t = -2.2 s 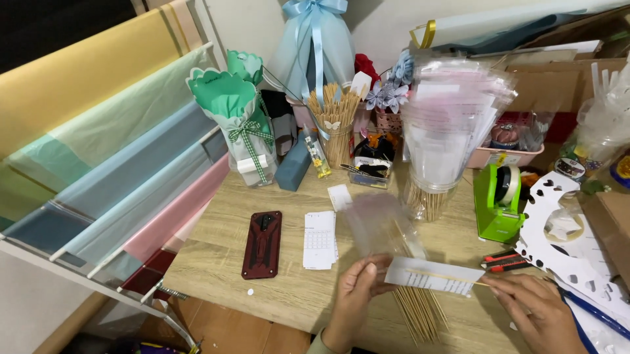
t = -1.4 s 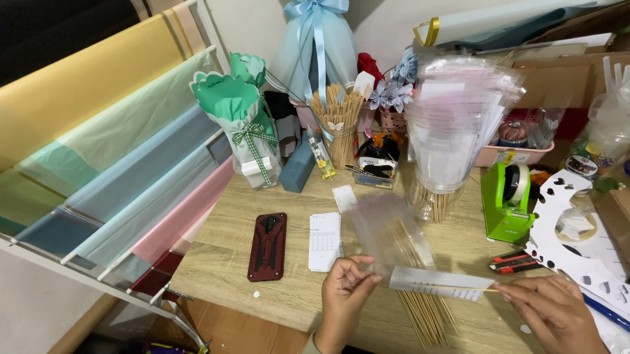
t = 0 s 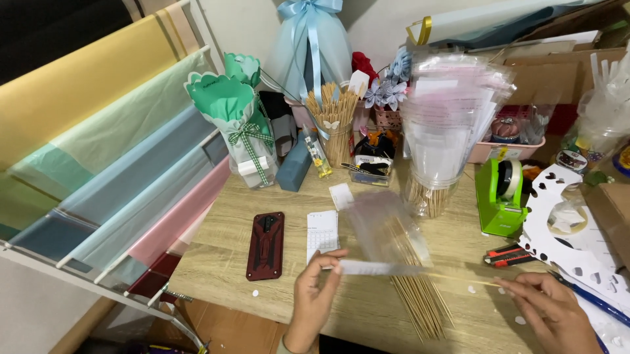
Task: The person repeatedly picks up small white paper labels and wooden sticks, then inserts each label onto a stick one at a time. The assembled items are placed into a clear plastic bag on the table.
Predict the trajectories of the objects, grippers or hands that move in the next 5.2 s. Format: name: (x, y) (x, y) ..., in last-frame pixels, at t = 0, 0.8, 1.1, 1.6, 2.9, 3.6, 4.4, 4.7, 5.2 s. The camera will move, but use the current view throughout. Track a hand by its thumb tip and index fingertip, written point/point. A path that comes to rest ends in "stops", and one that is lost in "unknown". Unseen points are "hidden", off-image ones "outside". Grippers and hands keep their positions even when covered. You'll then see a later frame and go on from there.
white paper label: (379, 267) (314, 239) stops
wooden stick with clear sleeve: (433, 276) (418, 245) (415, 246) hidden hidden hidden hidden hidden hidden
white paper label: hidden hidden hidden hidden (427, 214) (430, 277) (438, 310) (436, 312) (426, 309)
wooden stick with clear sleeve: hidden hidden hidden hidden (422, 214) (430, 275) (445, 308) (442, 309) (438, 309)
left hand: (341, 271)/(344, 264) (303, 215)/(306, 212) (300, 219)/(304, 216) (302, 217)/(302, 215) (361, 288)/(370, 227) (372, 270)/(386, 261) (389, 305)/(394, 296) (388, 319)/(387, 317) (387, 320)/(393, 307)
right hand: (519, 300)/(502, 280) (438, 279)/(437, 262) (431, 278)/(429, 263) (437, 179)/(467, 165) (440, 232)/(438, 233) (496, 294)/(483, 277) (509, 303)/(496, 289) (509, 301)/(490, 288) (506, 300)/(489, 289)

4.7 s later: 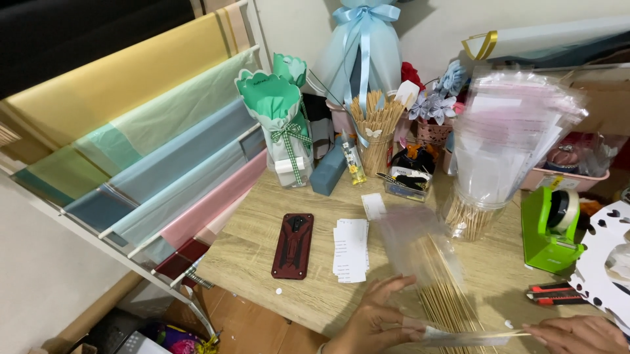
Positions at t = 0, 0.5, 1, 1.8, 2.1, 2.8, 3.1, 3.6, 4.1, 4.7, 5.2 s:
white paper label: (465, 338) (454, 333) (444, 333) (358, 257) (351, 245) (355, 245) (353, 242) stops
wooden stick with clear sleeve: (472, 336) (468, 335) (466, 336) (511, 302) (529, 293) (459, 253) (446, 264) hidden hidden hidden hidden
white paper label: hidden hidden hidden hidden hidden hidden hidden hidden hidden (597, 201) (444, 284)
wooden stick with clear sleeve: hidden hidden hidden hidden hidden hidden hidden hidden hidden (591, 201) (451, 286)
left hand: (418, 335)/(416, 333) (416, 336)/(423, 324) (414, 330)/(418, 324) (323, 243)/(329, 235) (340, 213)/(348, 220) (368, 278)/(349, 240) (378, 274)/(356, 244) (386, 280)/(368, 251) (384, 284)/(374, 260) (392, 289)/(387, 272) (414, 279)/(426, 272)
right hand: (546, 340)/(526, 322) (543, 339)/(524, 324) outside/(517, 331) (590, 339)/(579, 327) (595, 333)/(581, 320) (485, 303)/(484, 290) (468, 300)/(467, 283) (495, 262)/(499, 247) (484, 191)/(498, 195) (594, 210)/(610, 208) (490, 310)/(500, 267)

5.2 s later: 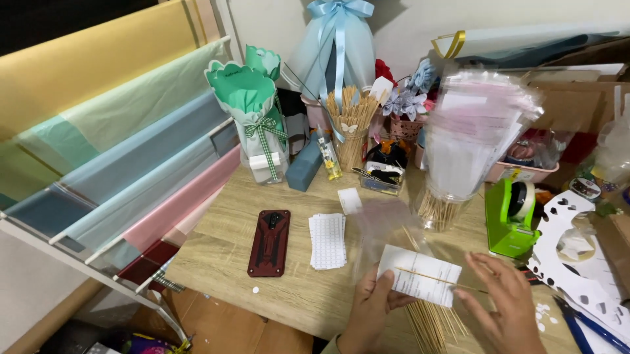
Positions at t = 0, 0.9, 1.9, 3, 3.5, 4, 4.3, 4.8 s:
white paper label: (418, 275) (436, 302) (430, 303) (365, 256) (330, 238) (337, 239) (338, 234) (338, 234)
wooden stick with clear sleeve: (425, 276) (433, 309) (428, 309) (444, 280) (476, 262) (446, 242) (433, 245) (415, 239)
left hand: (390, 272)/(402, 264) (369, 286)/(358, 290) (367, 298)/(376, 287) (318, 258)/(322, 256) (322, 213)/(326, 220) (323, 218)/(329, 211) (326, 215)/(329, 206) (428, 288)/(422, 251)
right hand: (460, 298)/(470, 256) (503, 323)/(487, 306) (494, 321)/(481, 308) (518, 317)/(508, 298) (510, 307)/(509, 300) (471, 294)/(467, 283) (448, 289)/(446, 275) (433, 296)/(430, 283)

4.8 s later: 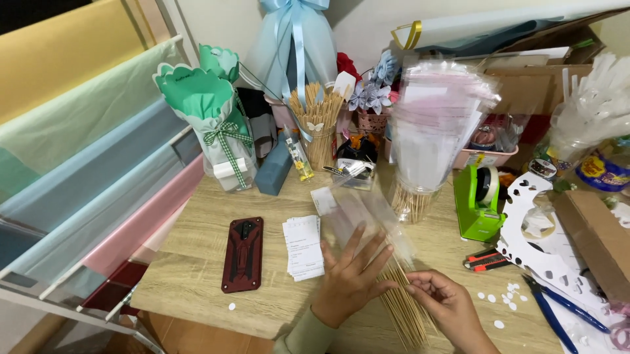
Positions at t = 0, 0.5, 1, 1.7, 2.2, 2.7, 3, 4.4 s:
wooden stick with clear sleeve: (386, 236) (396, 226) (395, 243) hidden hidden hidden hidden hidden
white paper label: hidden hidden hidden hidden (434, 154) (404, 261) (408, 288) (411, 309)
wooden stick with clear sleeve: hidden hidden hidden hidden (435, 162) (409, 261) (415, 290) (418, 314)
left hand: (401, 286)/(392, 249) (350, 252)/(340, 220) (350, 276)/(330, 250) (327, 259)/(320, 246) (308, 236)/(307, 227) (365, 265)/(382, 269) (367, 285)/(379, 274) (378, 315)/(382, 304)
right hand: (409, 290)/(404, 278) (423, 282)/(419, 269) (417, 282)/(416, 268) (451, 231)/(454, 216) (439, 169)/(442, 171) (424, 279)/(423, 266) (439, 326)/(449, 290) (500, 306)/(487, 301)

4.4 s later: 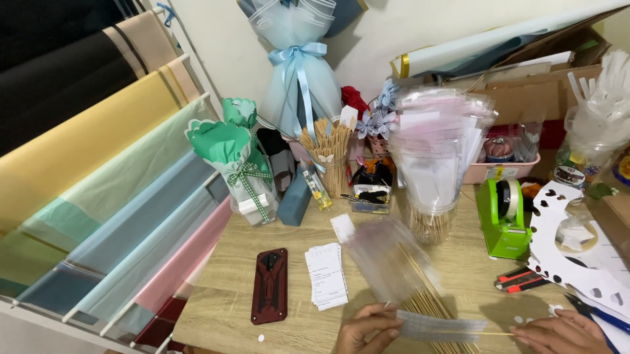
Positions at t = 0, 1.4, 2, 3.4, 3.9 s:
white paper label: (441, 327) (436, 321) (436, 329) (319, 269) (323, 269)
wooden stick with clear sleeve: (448, 332) (445, 323) (447, 333) (448, 254) (420, 260)
left hand: (397, 331)/(399, 319) (377, 323)/(368, 320) (382, 328)/(386, 322) (304, 248)/(314, 245) (306, 244)/(310, 237)
right hand: (548, 323)/(532, 318) (519, 337)/(507, 320) (528, 340)/(509, 325) (515, 315)/(507, 305) (445, 300)/(442, 285)

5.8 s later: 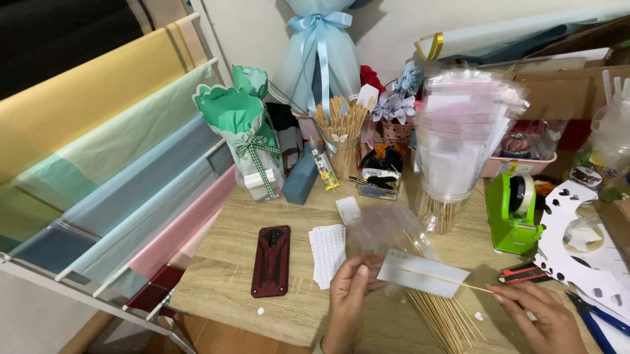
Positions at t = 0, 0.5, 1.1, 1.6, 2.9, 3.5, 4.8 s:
white paper label: (422, 273) (432, 286) (426, 296) (380, 278) (333, 250) stops
wooden stick with clear sleeve: (429, 276) (436, 295) (435, 299) (442, 288) (428, 248) hidden hidden
white paper label: hidden hidden hidden hidden hidden (452, 166) (440, 277)
wooden stick with clear sleeve: hidden hidden hidden hidden hidden (453, 170) (443, 279)
left hand: (367, 269)/(375, 255) (372, 271)/(372, 263) (384, 297)/(389, 292) (353, 283)/(355, 283) (320, 225)/(323, 220) (311, 223)/(317, 221) (378, 272)/(387, 265)
right hand: (501, 302)/(488, 287) (515, 306)/(499, 295) (517, 308)/(498, 297) (524, 304)/(510, 291) (457, 278)/(457, 260) (464, 173)/(470, 175) (512, 302)/(499, 285)

